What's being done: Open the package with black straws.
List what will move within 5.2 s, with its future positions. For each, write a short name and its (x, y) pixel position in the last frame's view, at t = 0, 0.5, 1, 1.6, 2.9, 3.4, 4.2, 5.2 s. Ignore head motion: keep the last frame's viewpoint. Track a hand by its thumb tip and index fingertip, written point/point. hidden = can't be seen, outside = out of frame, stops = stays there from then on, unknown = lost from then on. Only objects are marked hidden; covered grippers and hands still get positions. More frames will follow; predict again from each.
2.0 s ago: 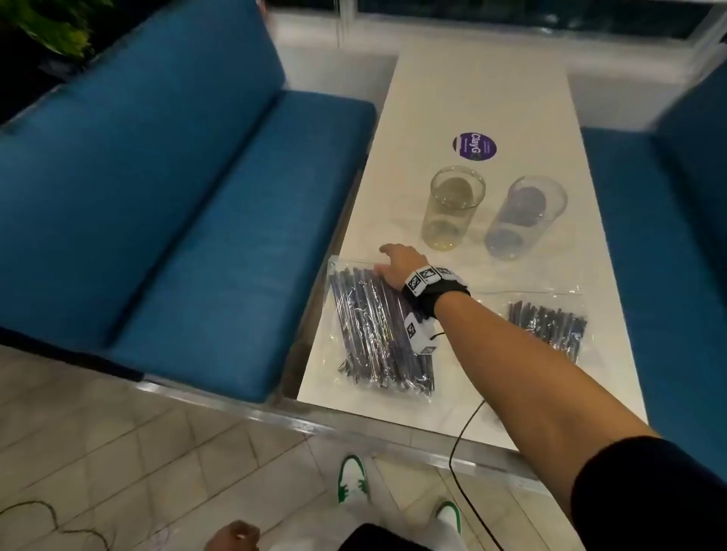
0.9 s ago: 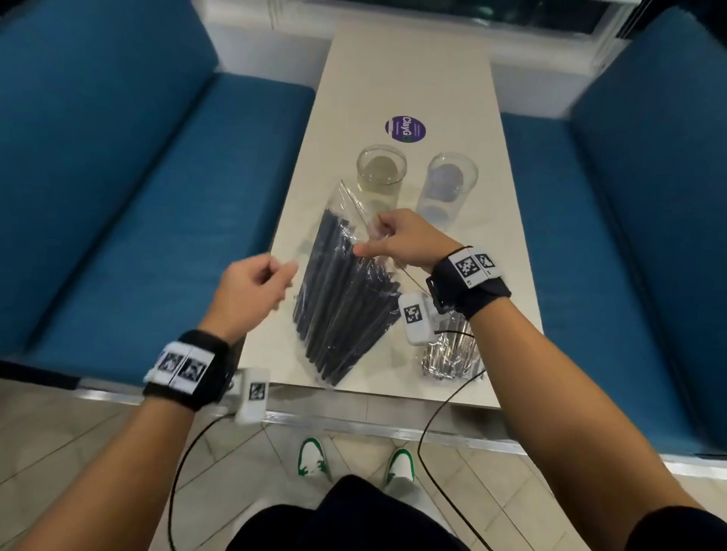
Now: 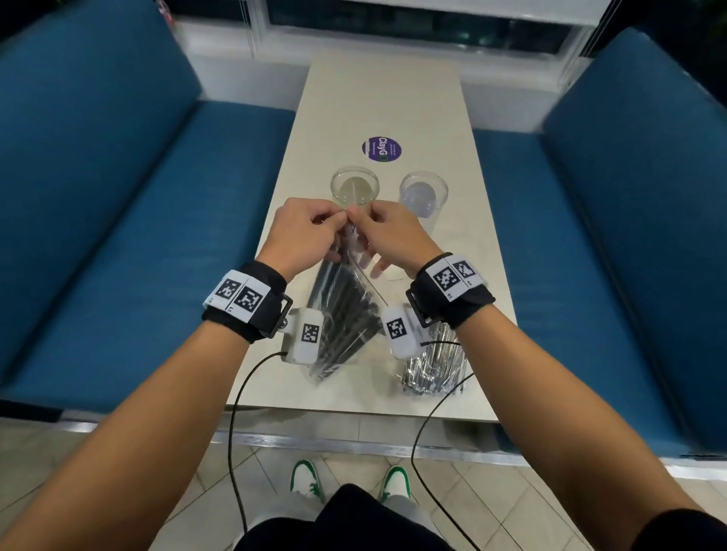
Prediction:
clear plastic zip bag: (344, 298) (340, 296) (342, 291) (342, 282) (355, 286) (341, 290) (343, 270) (350, 254)
bundle of black straws: (343, 312) (339, 310) (340, 304) (338, 293) (351, 294) (340, 295) (342, 273) (338, 271)
left hand: (340, 216)/(350, 226) (348, 218)/(347, 222) (341, 212)/(345, 219) (337, 209)/(342, 215) (330, 203)/(328, 220) (337, 222)/(339, 231) (340, 226)/(334, 247) (346, 303)/(335, 248)
right hand: (350, 206)/(358, 232) (352, 203)/(357, 222) (348, 199)/(353, 217) (358, 206)/(355, 208) (347, 203)/(360, 227) (355, 216)/(354, 228) (354, 233)/(361, 244) (387, 247)/(386, 250)

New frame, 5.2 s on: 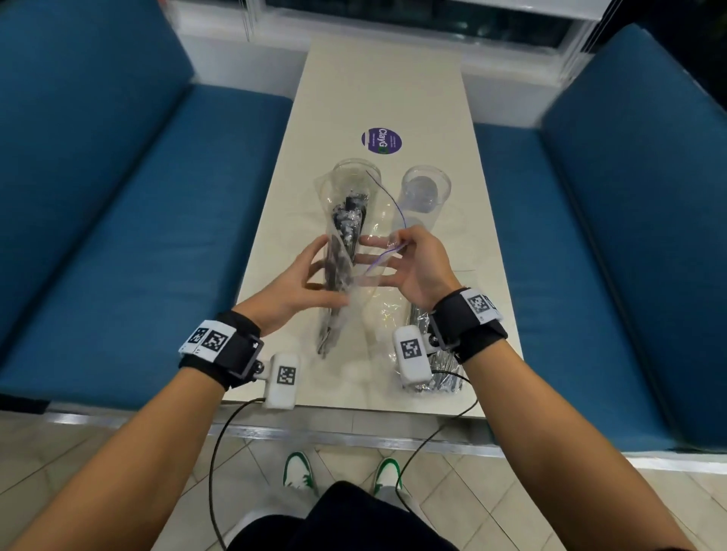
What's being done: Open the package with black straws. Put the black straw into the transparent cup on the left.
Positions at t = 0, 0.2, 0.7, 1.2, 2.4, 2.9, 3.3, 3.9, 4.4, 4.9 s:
clear plastic zip bag: (352, 250) (344, 251) (335, 247) (331, 247) (324, 239) (340, 235) (339, 252) (332, 260) stops
bundle of black straws: (340, 267) (335, 269) (330, 270) (318, 267) (324, 263) (337, 252) (340, 258) (323, 246) (332, 237) (320, 238)
left hand: (349, 301)/(337, 243) (340, 293)/(335, 254) (328, 261)/(317, 260) (343, 272)/(333, 250) (323, 221)/(338, 222) (333, 221)/(334, 205) (357, 235)/(346, 224) (349, 238)/(338, 224) (338, 210)/(341, 210) (348, 214)/(334, 206)
right hand: (391, 244)/(390, 247) (373, 227)/(374, 246) (328, 289)/(355, 237) (349, 267)/(361, 250) (319, 261)/(334, 227) (322, 279)/(352, 226) (317, 296)/(336, 235) (309, 313)/(341, 244) (318, 303)/(335, 254) (323, 304)/(324, 267)

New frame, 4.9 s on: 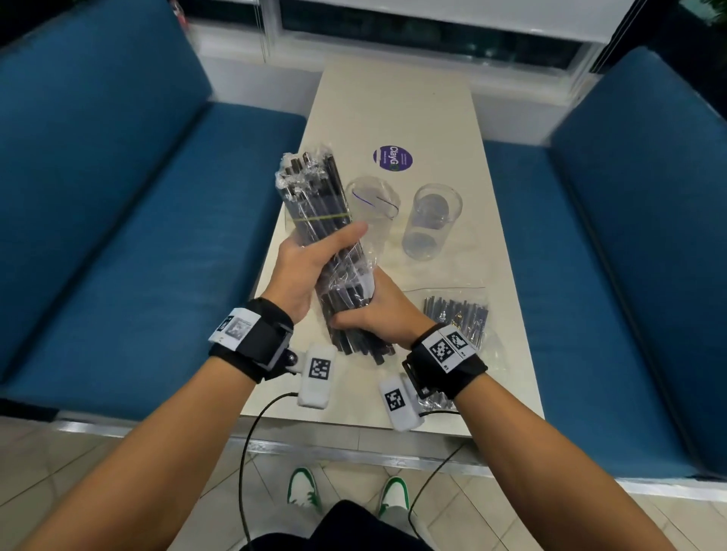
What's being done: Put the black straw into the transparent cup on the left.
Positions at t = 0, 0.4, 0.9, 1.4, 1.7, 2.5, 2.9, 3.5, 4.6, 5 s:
clear plastic zip bag: (346, 273) (346, 256) (340, 237) (388, 210) (409, 193) (371, 143) (371, 134) (426, 94) (425, 134) (420, 136)
bundle of black straws: (335, 256) (326, 230) (317, 216) (368, 198) (400, 194) (359, 164) (363, 167) (411, 118) (417, 140) (413, 141)
left hand: (363, 233)/(349, 224) (351, 225)/(329, 206) (339, 205)/(321, 199) (386, 176)/(376, 185) (373, 183)/(384, 244) (399, 179)/(378, 152) (403, 181)/(368, 129) (426, 153)/(407, 75) (387, 213)/(356, 178) (384, 213)/(337, 177)
right hand: (336, 321)/(337, 284) (329, 311)/(346, 288) (349, 293)/(356, 257) (418, 224)/(417, 223) (450, 201)/(457, 186) (351, 119)/(378, 87) (342, 144)/(372, 117) (407, 80)/(430, 77) (433, 107)/(469, 97) (432, 106)/(465, 99)

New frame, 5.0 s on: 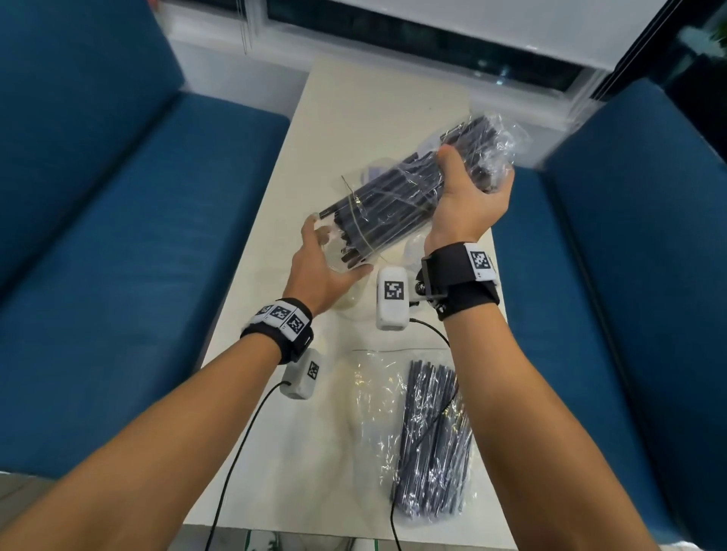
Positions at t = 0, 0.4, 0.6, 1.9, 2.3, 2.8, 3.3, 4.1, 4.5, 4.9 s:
clear plastic zip bag: (420, 187) (389, 193) (374, 194) (357, 199) (362, 200) (373, 196) (368, 196) (361, 201) stops
bundle of black straws: (411, 193) (384, 201) (370, 200) (354, 205) (358, 205) (369, 199) (365, 199) (358, 205) stops
yellowish transparent cup: (346, 276) (338, 291) (331, 289) (330, 291) (325, 292) (327, 293) (328, 291) (329, 298) stops
left hand: (369, 267)/(315, 217) (354, 281)/(324, 228) (349, 282)/(327, 247) (343, 282)/(328, 245) (335, 294)/(320, 251) (318, 271)/(322, 252) (331, 279)/(314, 261) (326, 289)/(325, 265) (326, 295)/(313, 261) (336, 287)/(309, 262)
right hand: (438, 154)/(481, 148) (401, 163)/(450, 148) (385, 161)/(430, 148) (340, 169)/(391, 148) (370, 165)/(407, 157) (386, 162)/(426, 155) (382, 167)/(420, 157) (370, 172)/(405, 156) stops

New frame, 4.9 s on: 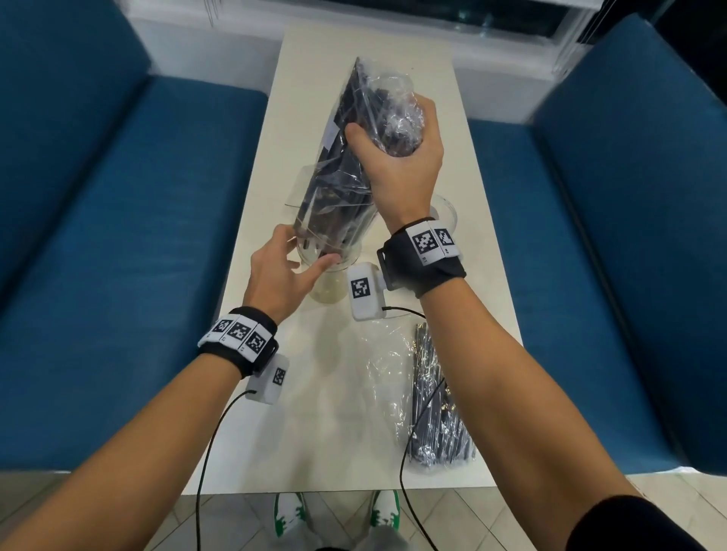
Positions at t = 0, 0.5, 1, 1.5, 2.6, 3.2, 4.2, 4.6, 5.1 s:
clear plastic zip bag: (346, 165) (352, 177) (341, 206) (324, 220) (321, 228) (312, 209) (304, 229) (302, 230) (300, 239)
bundle of black straws: (344, 168) (350, 179) (340, 212) (328, 224) (328, 231) (329, 233) (323, 236) (315, 232) (313, 236)
yellowish transparent cup: (329, 270) (332, 271) (332, 274) (328, 276) (324, 279) (323, 278) (321, 283) stops
left hand: (335, 257)/(305, 235) (332, 262)/(311, 237) (340, 267)/(320, 226) (349, 270)/(317, 232) (358, 268)/(320, 229) (351, 277)/(314, 230) (356, 267)/(319, 232) (347, 264)/(314, 238) (349, 274)/(321, 236)
right hand: (358, 134)/(394, 116) (358, 144)/(393, 124) (335, 184)/(367, 158) (319, 197)/(348, 130) (341, 166)/(349, 168) (368, 165)/(352, 116) (370, 192)/(348, 168) (358, 212)/(340, 179) (357, 194)/(352, 196)

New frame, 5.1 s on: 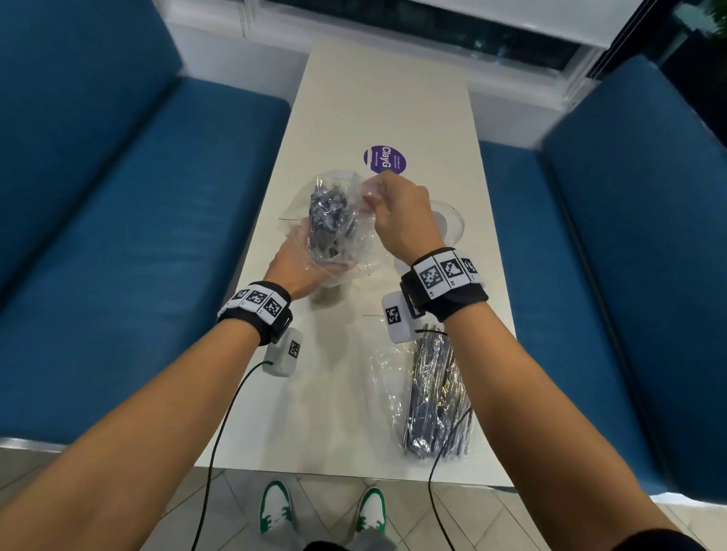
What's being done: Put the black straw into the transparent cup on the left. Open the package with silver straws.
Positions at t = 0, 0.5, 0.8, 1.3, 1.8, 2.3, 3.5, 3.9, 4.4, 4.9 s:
clear plastic zip bag: (333, 218) (341, 199) (342, 203) (422, 193) (430, 279) (342, 398) (420, 421) stops
package of silver straws: (432, 392) (432, 392) (432, 392) (432, 392) (432, 392) (432, 392) (432, 392) (434, 401) (451, 440) (461, 396)
left hand: (361, 267)/(337, 232) (361, 258)/(334, 242) (359, 267)/(322, 225) (361, 263)/(322, 218) (292, 195)/(297, 184) (313, 343)/(332, 287) (317, 321)/(321, 310) (385, 320)/(387, 324) (396, 363)/(391, 345) (434, 293)/(421, 303)
right hand: (376, 194)/(371, 196) (367, 167)/(382, 140) (372, 191)/(381, 174) (460, 164)/(462, 144) (438, 230)/(453, 192) (345, 337)/(364, 302) (440, 328)/(434, 316) (407, 323)/(403, 300) (416, 349)/(416, 329) (457, 302)/(453, 304)

